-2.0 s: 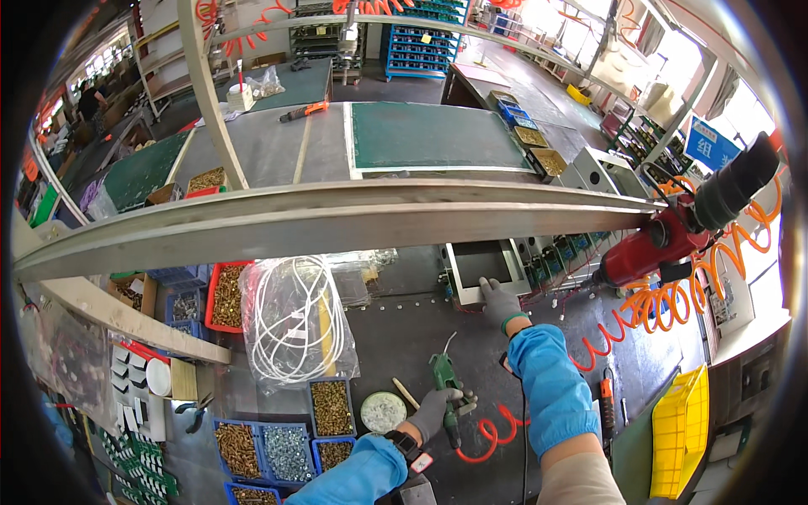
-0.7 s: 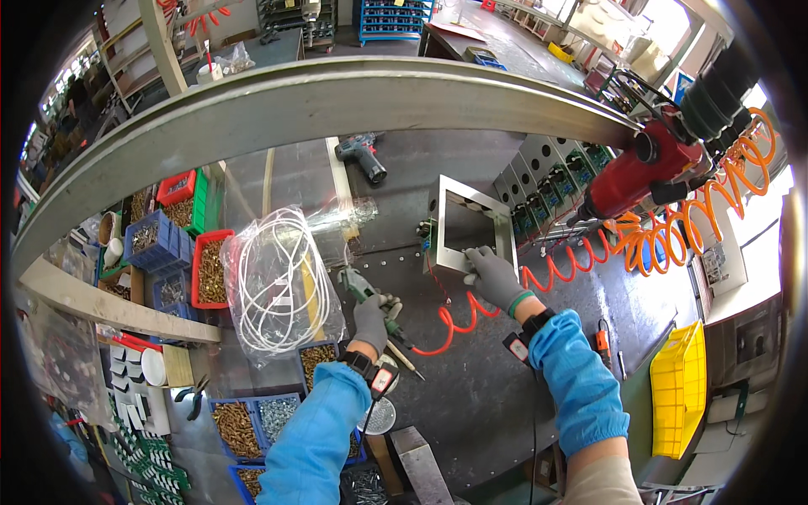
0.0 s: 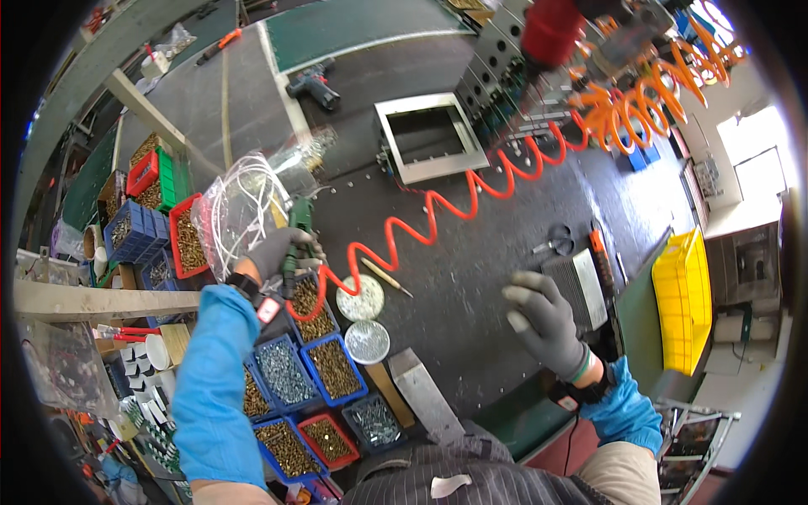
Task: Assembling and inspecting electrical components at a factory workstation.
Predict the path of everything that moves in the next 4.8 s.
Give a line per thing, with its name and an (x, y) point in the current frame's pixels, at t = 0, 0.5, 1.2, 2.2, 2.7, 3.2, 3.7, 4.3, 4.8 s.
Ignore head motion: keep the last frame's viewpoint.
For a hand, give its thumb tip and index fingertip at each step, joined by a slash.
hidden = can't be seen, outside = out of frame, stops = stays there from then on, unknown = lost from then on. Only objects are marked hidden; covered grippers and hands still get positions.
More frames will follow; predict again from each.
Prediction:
green air blow gun: (299, 222) (293, 239) hidden (299, 232) (374, 268) (396, 291) (404, 319) (392, 233) (415, 221)
left hand: (308, 239)/(314, 242) (290, 258)/(294, 261) (265, 265)/(270, 266) (278, 268)/(289, 268) (339, 277)/(340, 281) (368, 295)/(368, 295) (376, 316)/(372, 318) (374, 252)/(377, 252) (402, 245)/(397, 251)
right hand: (514, 313)/(508, 292) (498, 444)/(495, 433) (480, 463)/(480, 453) (474, 460)/(472, 450) (471, 461)/(469, 451) (473, 460)/(473, 451) (474, 461)/(474, 451) (476, 461)/(476, 453) (503, 451)/(504, 442)

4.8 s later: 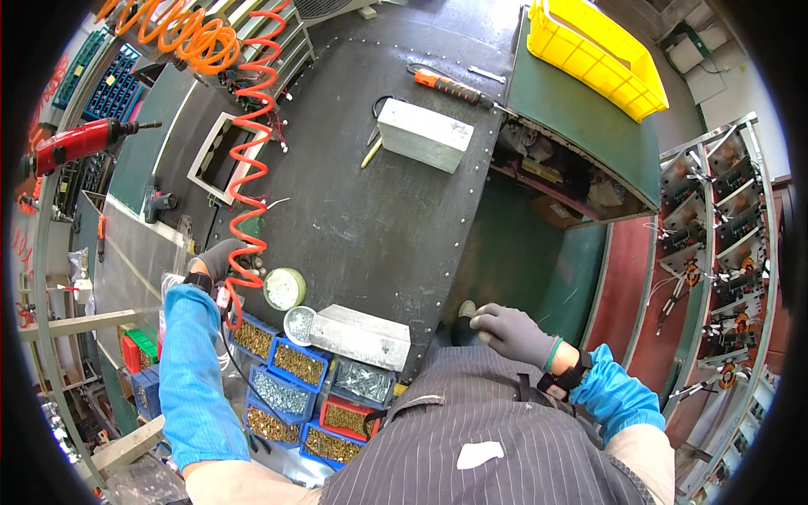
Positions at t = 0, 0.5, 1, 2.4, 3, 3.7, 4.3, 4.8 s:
green air blow gun: (250, 225) (306, 218) (332, 210) (259, 333) (294, 396) (312, 421) (299, 417) (309, 399)
aluminum heat sink block: (424, 134) (421, 135) (418, 134) (289, 162) (183, 225) (176, 225) stops
aluminum heat sink block: (361, 337) (361, 337) (361, 337) (361, 337) (361, 337) (358, 332) (179, 271) (173, 263)
left hand: (256, 248)/(260, 253) (309, 235)/(313, 242) (335, 224)/(343, 231) (279, 325)/(291, 314) (305, 382)/(304, 361) (324, 402)/(316, 382) (304, 397)/(298, 377) (318, 384)/(316, 367)
right hand: (484, 336)/(477, 327) (463, 167)/(462, 118) (441, 151)/(447, 118) (317, 150)/(304, 132) (195, 234)/(180, 209) (369, 322)/(365, 345) (170, 254)/(164, 282) (207, 255)/(189, 267)

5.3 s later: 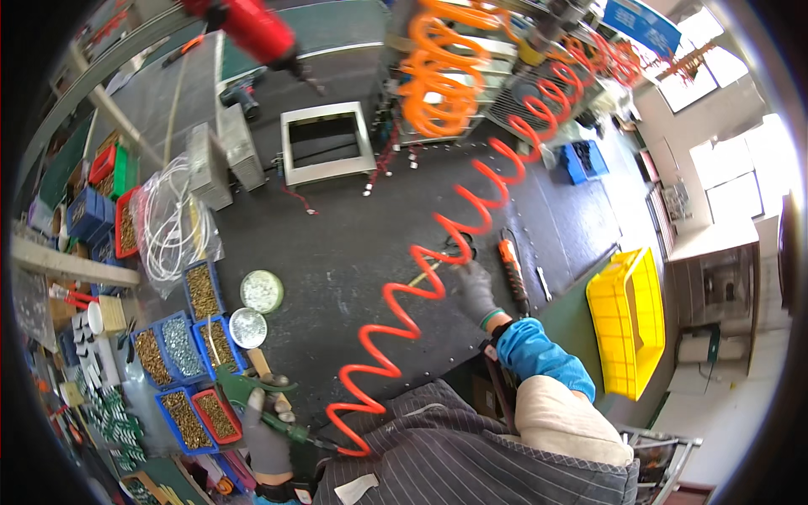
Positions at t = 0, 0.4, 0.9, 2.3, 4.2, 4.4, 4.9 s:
green air blow gun: (237, 388) (241, 371) (258, 369) (400, 184) (536, 379) (477, 410) (452, 436)
orange electric screwdriver: (511, 270) (513, 267) (518, 245) (553, 298) stops
left hand: (259, 391)/(270, 378) (255, 367)/(268, 354) (269, 371)/(285, 360) (405, 193)/(403, 203) (527, 383)/(519, 388) (479, 414)/(471, 421) (439, 445)/(441, 437)
right hand: (456, 289)/(454, 269) (503, 291)/(518, 279) (504, 267)/(514, 259) outside/(395, 502) outside/(377, 501) (405, 480)/(412, 473) (439, 452)/(429, 440)

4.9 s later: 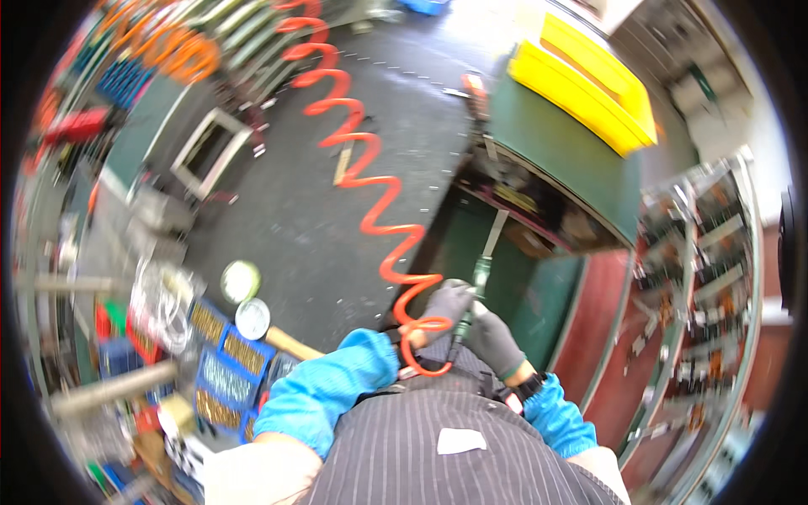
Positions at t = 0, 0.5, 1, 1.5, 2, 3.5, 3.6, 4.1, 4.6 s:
green air blow gun: (478, 280) (585, 240) (358, 363) (264, 373) (231, 377) (322, 279) (326, 277) (333, 281) (331, 259)
gray bin of silver screws: (294, 380) (294, 380) (294, 380) (294, 380) (294, 380) (311, 369) (307, 372) (196, 442) (200, 459)
left hand: (476, 300)/(474, 291) (434, 289)/(437, 293) (321, 321)/(293, 324) (333, 335)/(309, 327) (351, 376)/(327, 334) (313, 381)/(304, 380) (306, 385)/(298, 383) (201, 456)/(203, 456) (205, 474)/(206, 471)
right hand: (474, 304)/(456, 299) (555, 238)/(558, 190) (398, 319)/(385, 305) (322, 311)/(323, 288) (278, 335)/(287, 315) (359, 263)/(347, 236) (362, 262)/(349, 234) (377, 266)/(353, 237) (371, 241)/(347, 229)

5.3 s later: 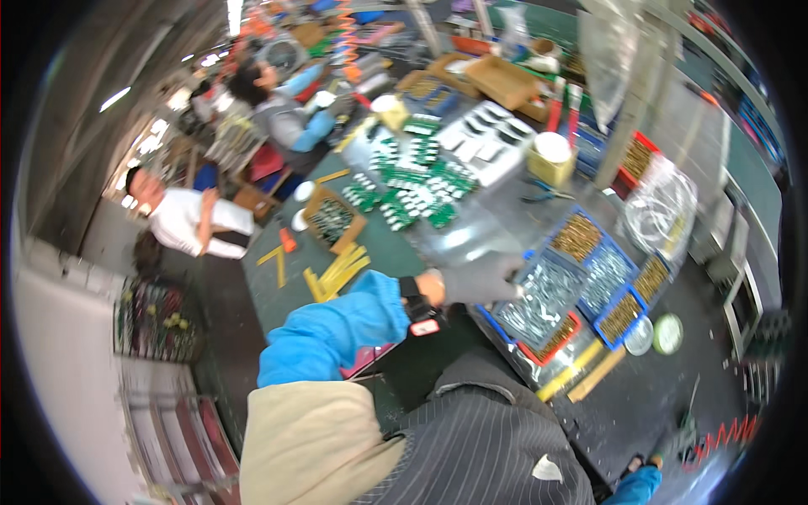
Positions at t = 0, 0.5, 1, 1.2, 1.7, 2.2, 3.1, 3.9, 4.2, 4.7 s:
gray bin of silver screws: (539, 300) (501, 325) (461, 265) (469, 248) (488, 252) stops
yellow holder with white jar and red brushes: (550, 158) (550, 158) (550, 158) (550, 158) (550, 158) (550, 158) (540, 164) (524, 160) (551, 166) (552, 167)
left hand: (522, 293)/(522, 280) (482, 327)/(474, 319) (453, 275)/(450, 275) (461, 252)/(459, 244) (475, 256)/(480, 250) (471, 264)/(471, 259) (453, 290)/(449, 278) (444, 288)/(441, 281) (459, 284)/(457, 275) (457, 279)/(456, 272)
right hand: (678, 422)/(694, 414) (673, 417)/(685, 407) (673, 365)/(682, 353) (660, 316)/(665, 297) (574, 256)/(568, 235) (580, 214)/(574, 200) (546, 191)/(551, 179) (535, 183)/(539, 187) (554, 189)/(562, 186) (556, 190)/(562, 184)

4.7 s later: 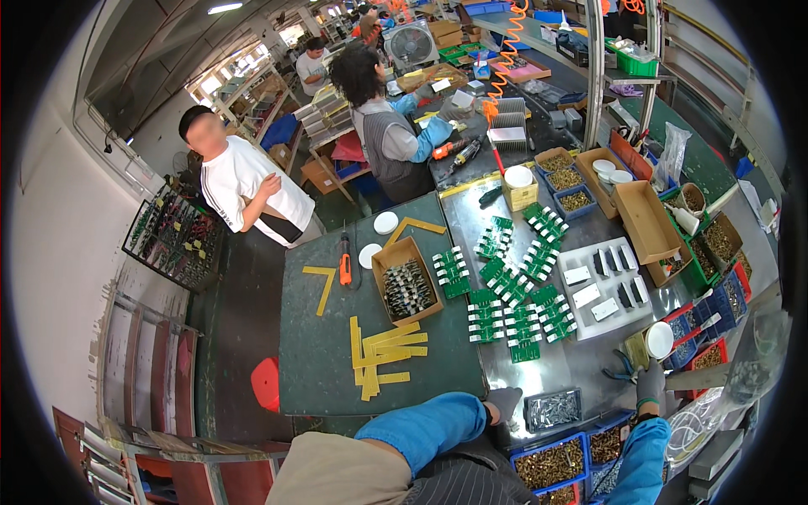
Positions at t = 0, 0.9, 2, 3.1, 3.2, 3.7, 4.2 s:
yellow holder with white jar and red brushes: (651, 345) (651, 345) (642, 349) (714, 437) (720, 428) (717, 418) (718, 421)
left hand: (511, 407)/(514, 398) (510, 405)/(514, 399) (504, 411)/(506, 396) (487, 408)/(493, 381) (484, 413)/(492, 382) (483, 409)/(487, 387) (519, 417)/(517, 421)
right hand: (641, 369)/(649, 366) (641, 369)/(649, 365) (641, 376)/(643, 369) (698, 463)/(704, 455) (704, 452)/(710, 443) (706, 441)/(711, 434) (636, 478)/(641, 472)

